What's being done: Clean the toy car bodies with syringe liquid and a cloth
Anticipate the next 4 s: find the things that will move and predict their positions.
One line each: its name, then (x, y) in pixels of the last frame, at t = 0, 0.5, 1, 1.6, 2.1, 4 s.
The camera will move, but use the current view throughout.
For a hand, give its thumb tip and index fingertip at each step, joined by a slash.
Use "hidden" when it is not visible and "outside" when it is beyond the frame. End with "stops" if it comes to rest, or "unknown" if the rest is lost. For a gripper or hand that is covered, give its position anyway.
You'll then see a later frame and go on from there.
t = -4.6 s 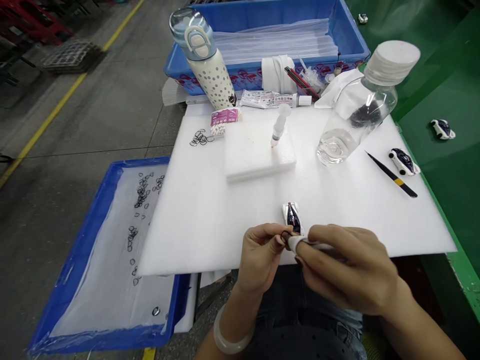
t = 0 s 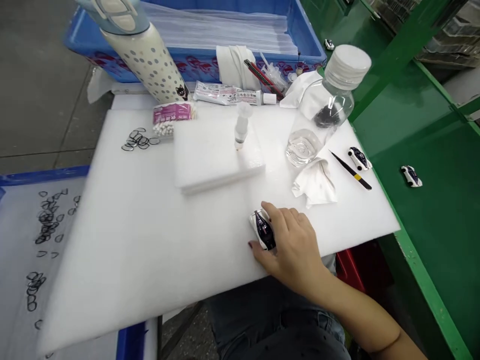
white and black toy car: (263, 229) (432, 232) (446, 250) (446, 250) (446, 250) hidden
white and black toy car: (410, 176) (410, 176) (384, 166) (266, 235) (268, 224) (270, 223)
clear plastic syringe: (241, 125) (241, 125) (241, 125) (246, 114) (287, 165) hidden
right hand: (260, 235)/(264, 206) (427, 218)/(444, 214) (367, 187)/(384, 160) (217, 127)/(236, 148) (270, 170)/(260, 183) unknown

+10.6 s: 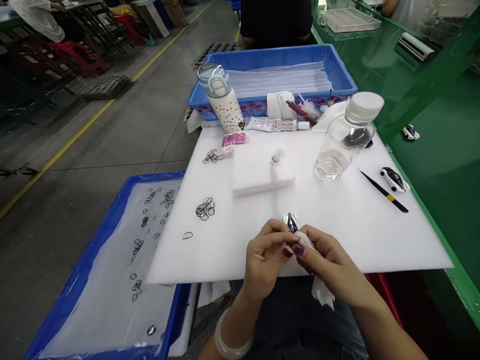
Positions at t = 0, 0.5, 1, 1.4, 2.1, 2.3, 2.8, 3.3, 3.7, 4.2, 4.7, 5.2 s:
white and black toy car: (291, 224) (291, 224) (291, 224) (291, 224) (290, 225) (290, 229) (290, 228) (290, 229) (287, 228) outside outside (445, 288)
white and black toy car: (410, 132) (410, 132) (410, 132) (410, 132) (410, 132) (410, 132) (410, 132) (410, 132) (410, 132) (410, 132) (451, 170) (276, 244)
small white wiping cloth: (315, 272) (288, 243) (291, 243) (335, 233) (316, 234) (314, 233) (312, 233) (359, 220) (352, 214) stops
small black-rimmed oval piece: (291, 243) (264, 242) (261, 243) (264, 241) (295, 234) hidden hidden hidden hidden hidden hidden hidden
left hand: (292, 246)/(296, 237) (265, 243)/(270, 236) (264, 239)/(266, 237) (266, 241)/(269, 238) (294, 237)/(292, 230) (289, 235)/(289, 223) (287, 234)/(290, 223) (289, 232)/(296, 218) (267, 233)/(272, 214) (266, 230)/(269, 223) (276, 233)/(282, 227) (278, 257)/(275, 235)
right hand: (293, 243)/(298, 257) (278, 250)/(270, 246) (281, 245)/(276, 248) (324, 239)/(317, 234) (303, 233)/(304, 234) (303, 232)/(302, 233) (299, 231)/(303, 234) (348, 211)/(342, 208) (282, 233)/(287, 211) outside (447, 178)/(474, 160) (281, 197)/(280, 190)

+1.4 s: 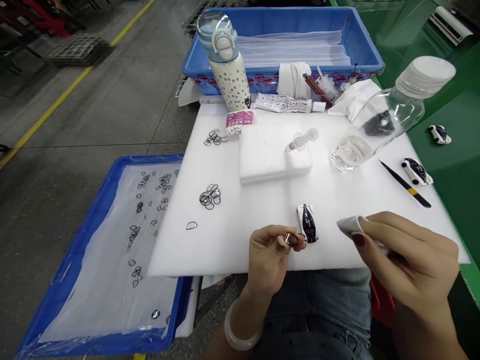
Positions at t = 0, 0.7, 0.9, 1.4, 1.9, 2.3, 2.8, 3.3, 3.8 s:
white and black toy car: (307, 223) (307, 218) (307, 222) (308, 221) (310, 223) (310, 222) outside outside outside
white and black toy car: (439, 134) (439, 134) (439, 134) (439, 134) (439, 134) (439, 134) (439, 134) outside (294, 239)
small white wiping cloth: (354, 227) (328, 226) (327, 226) (325, 226) (381, 215) (374, 208) stops
small black-rimmed oval piece: (289, 238) (312, 228) hidden hidden hidden hidden hidden hidden hidden
left hand: (293, 239)/(293, 234) (311, 230)/(309, 223) (306, 228)/(305, 215) (303, 227)/(306, 215) (304, 225)/(314, 210) (284, 226)/(291, 206) (283, 223)/(287, 216) (291, 226)/(298, 220) (294, 251)/(293, 228)
right hand: (355, 236)/(351, 231) (320, 226)/(321, 227) (320, 225)/(319, 226) (316, 225)/(320, 227) (375, 205)/(366, 202) (298, 226)/(303, 202) outside (470, 173)/outside (303, 188)/(301, 179)

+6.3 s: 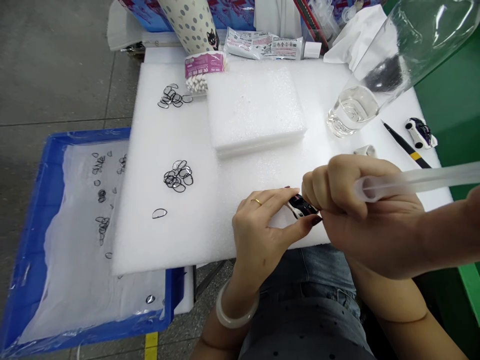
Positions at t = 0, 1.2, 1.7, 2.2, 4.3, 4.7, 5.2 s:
clear plastic syringe: (390, 186) (288, 58) stops
small white wiping cloth: (365, 152) (391, 179) (416, 187) (456, 199) hidden (298, 238) (337, 201)
small black-rimmed oval piece: hidden hidden (220, 194) (227, 199) (285, 231) (284, 235) (292, 236)
left hand: (316, 210)/(302, 201) (184, 174)/(193, 169) (206, 196)/(218, 190) (217, 194)/(232, 195) (284, 232)/(287, 224) (288, 236)/(284, 229) (291, 237)/(285, 228)
right hand: (326, 187)/(370, 221) (410, 152)/(400, 161) unknown

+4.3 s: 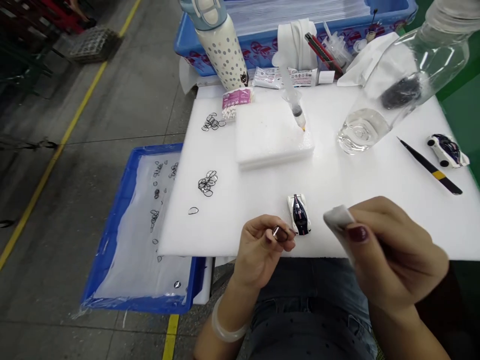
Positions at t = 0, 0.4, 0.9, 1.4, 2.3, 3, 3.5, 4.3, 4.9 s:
small white wiping cloth: hidden (292, 243) (335, 214) (310, 228) (299, 242) (302, 238) (396, 228) (358, 235) (342, 217)
small black-rimmed oval piece: (279, 234) (279, 238) (287, 240) (271, 236) (280, 238) (283, 236) (283, 237) (310, 252) (311, 227)
left hand: (276, 234)/(284, 229) (280, 238)/(281, 233) (285, 241)/(282, 232) (272, 239)/(276, 231) (285, 237)/(282, 230) (287, 237)/(279, 230) (289, 237)/(281, 230) (311, 251)/(314, 248) (310, 228)/(318, 228)

